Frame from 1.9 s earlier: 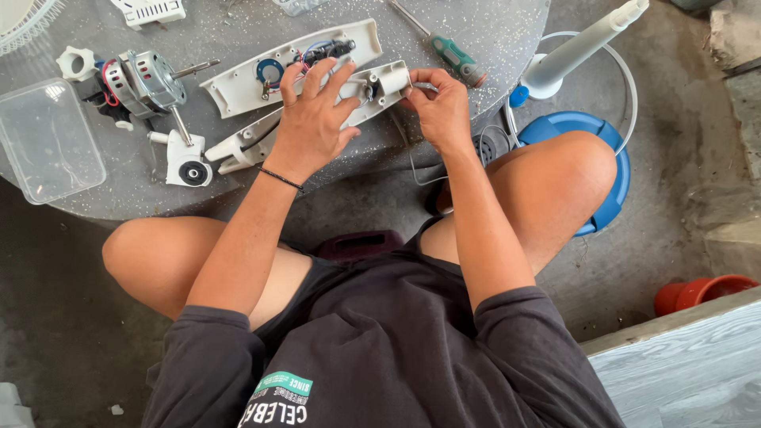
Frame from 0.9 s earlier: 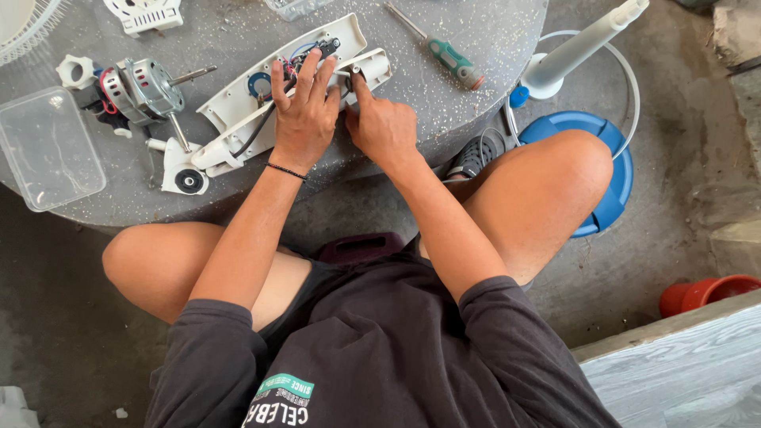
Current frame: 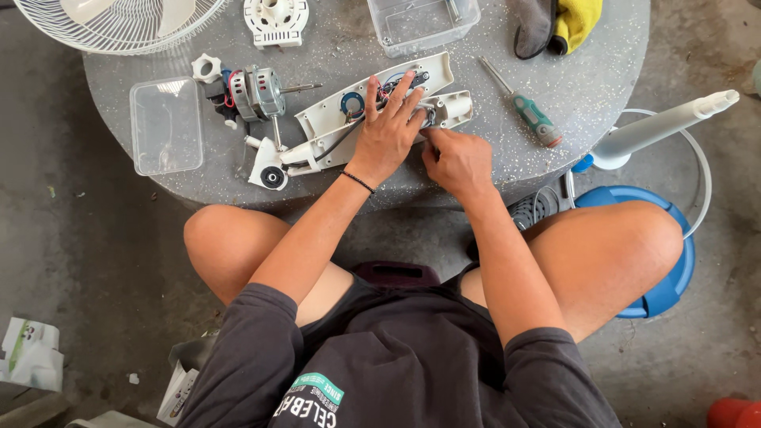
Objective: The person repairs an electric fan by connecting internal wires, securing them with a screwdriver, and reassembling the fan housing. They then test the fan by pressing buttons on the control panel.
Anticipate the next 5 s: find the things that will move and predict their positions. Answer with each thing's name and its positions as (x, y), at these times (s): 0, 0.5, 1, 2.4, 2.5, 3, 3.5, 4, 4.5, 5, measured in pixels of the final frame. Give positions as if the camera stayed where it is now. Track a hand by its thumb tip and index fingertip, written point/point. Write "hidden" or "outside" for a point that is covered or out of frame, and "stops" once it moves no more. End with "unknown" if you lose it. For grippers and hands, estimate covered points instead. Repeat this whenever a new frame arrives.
gray power cord: (416, 139) (472, 208) (466, 195) (471, 193) (473, 195) stops
left hand: (415, 120)/(417, 113) (416, 122)/(420, 113) (416, 138)/(426, 127) (418, 149)/(425, 139) (420, 151)/(426, 137) (418, 160)/(427, 144) (420, 158)/(428, 144) (422, 157)/(430, 142) (431, 152)/(430, 143) (424, 143)/(428, 139)
right hand: (427, 145)/(431, 138) (441, 142)/(439, 137) (449, 140)/(446, 131) (439, 132)/(436, 126) (439, 133)/(438, 127) (438, 132)/(441, 132) (438, 138)/(438, 136) (441, 144)/(441, 141) (443, 143)/(436, 137) (447, 147)/(438, 137)

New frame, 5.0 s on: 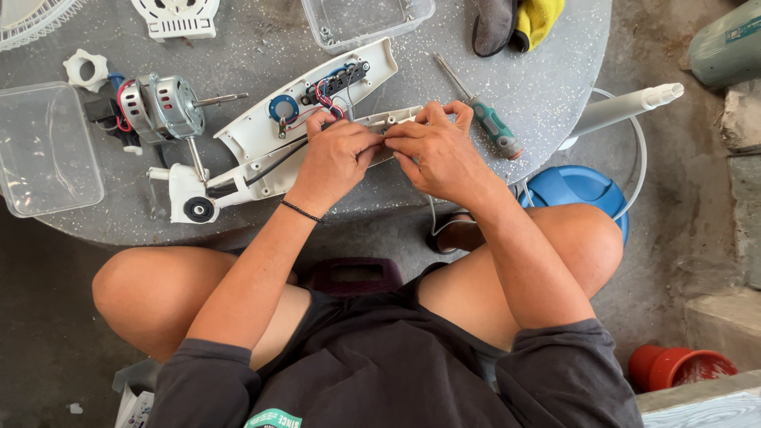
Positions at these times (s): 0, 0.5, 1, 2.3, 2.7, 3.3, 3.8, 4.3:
green and gray screwdriver: (482, 112) (482, 112) (482, 112) (482, 112) (482, 112) (482, 112) (508, 30) (316, 61)
gray power cord: (432, 209) (431, 214) (427, 218) (425, 190) stops
left hand: (375, 148)/(379, 144) (374, 148)/(376, 148) (373, 150)/(374, 113) (383, 141)/(372, 112) (386, 143)/(377, 111) (392, 140)/(381, 119) stops
right hand: (401, 156)/(390, 144) (416, 163)/(390, 146) (415, 165)/(386, 151) (424, 106)/(420, 95) (234, 5)/outside (487, 102)/(522, 78) (520, 53)/(535, 36) (319, 75)/(324, 53)

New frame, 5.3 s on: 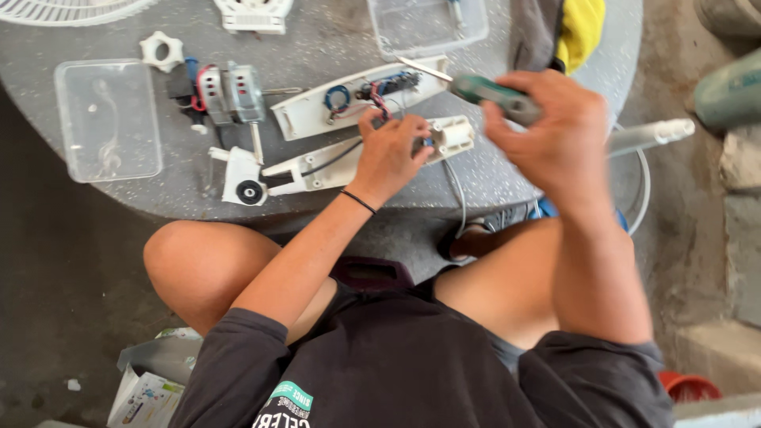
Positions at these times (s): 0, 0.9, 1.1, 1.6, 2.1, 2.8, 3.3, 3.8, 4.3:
green and gray screwdriver: (473, 89) (500, 166) (494, 162) (492, 158) (506, 162) (508, 173) (505, 182) (503, 192) (509, 198)
left hand: (430, 149)/(423, 127) (428, 151)/(421, 133) (428, 150)/(421, 132) (430, 150)/(421, 131) (431, 150)/(426, 135) (439, 154)/(434, 130) (434, 150)/(436, 142) (436, 163)/(439, 159) (432, 174)/(436, 165)
right hand: (493, 106)/(505, 88) (515, 178)/(525, 160) (510, 174)/(520, 157) (507, 171)/(517, 154) (525, 177)/(532, 164) (528, 191)/(531, 178) (526, 199)/(530, 185) (527, 207)/(528, 193) (536, 215)/(538, 200)

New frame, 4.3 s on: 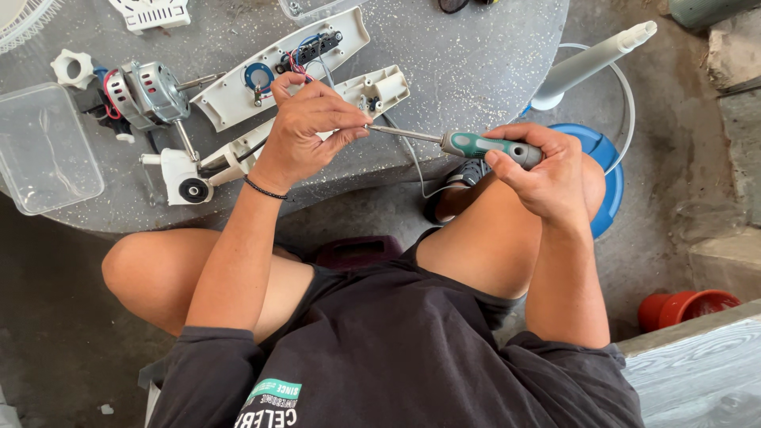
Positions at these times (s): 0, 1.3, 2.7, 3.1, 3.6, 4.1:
green and gray screwdriver: (459, 144) (488, 114) (497, 119) stops
white fan housing half with pivot joint: (302, 128) (303, 127) (323, 117) stops
small blue cable clamp: (373, 103) (373, 103) (358, 61) (329, 70) (384, 92) (370, 97)
left hand: (368, 136)/(368, 125) (372, 115)/(372, 103) (345, 61)/(350, 60) (315, 67)/(313, 75) (385, 97)/(383, 93) (368, 102)/(368, 94)
right hand: (490, 156)/(491, 140) (508, 138)/(529, 122) (516, 141)/(534, 125) stops

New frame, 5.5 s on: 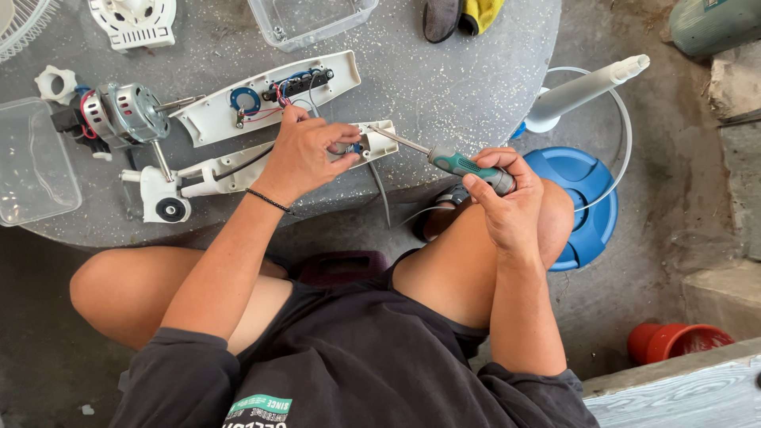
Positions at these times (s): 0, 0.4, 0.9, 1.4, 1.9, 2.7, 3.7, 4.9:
green and gray screwdriver: (445, 159) (446, 158) (431, 161) (405, 159) (371, 153) (366, 149) (363, 148) (367, 131)
right hand: (465, 180)/(481, 165) (467, 181)/(482, 167) (453, 178)/(464, 162) (423, 170)/(430, 154) (375, 162)/(375, 142) (373, 158)/(371, 138) (365, 159)/(365, 135) (371, 136)/(373, 112)

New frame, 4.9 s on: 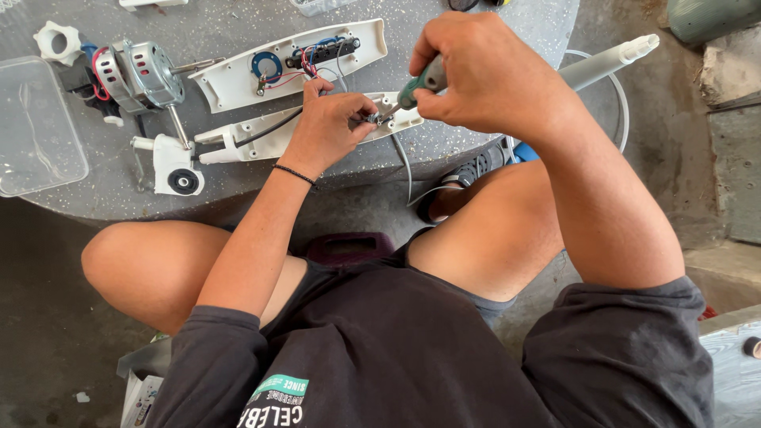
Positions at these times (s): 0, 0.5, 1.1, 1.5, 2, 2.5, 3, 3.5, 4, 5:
green and gray screwdriver: (414, 92) (485, 96) (494, 126) (468, 138) (458, 147) (458, 151) (454, 157) (480, 146) (494, 159) (473, 94)
white fan housing half with pivot joint: (303, 130) (305, 130) (315, 128) (315, 128) (315, 128) (315, 128) (315, 128) (315, 128) (315, 128) (299, 144)
small blue cable clamp: (373, 119) (384, 115) (379, 91) (362, 98) (361, 101) (365, 99) (368, 95) (374, 101) (379, 106) (366, 132)
left hand: (374, 127)/(370, 115) (382, 129)/(379, 120) (376, 102)/(374, 94) (352, 109)/(353, 87) (352, 107)/(357, 100) (359, 103)/(362, 99) (364, 100)/(368, 96) (356, 90)/(362, 77) (384, 118)/(383, 100) (365, 142)/(368, 126)
right hand: (418, 96)/(421, 71) (517, 100)/(532, 76) (521, 137)/(537, 121) (491, 157)/(517, 144) (480, 167)/(504, 157) (475, 173)/(505, 165) (467, 183)/(495, 175) (496, 171)/(528, 163) (511, 179)/(535, 174) (480, 113)/(498, 103)

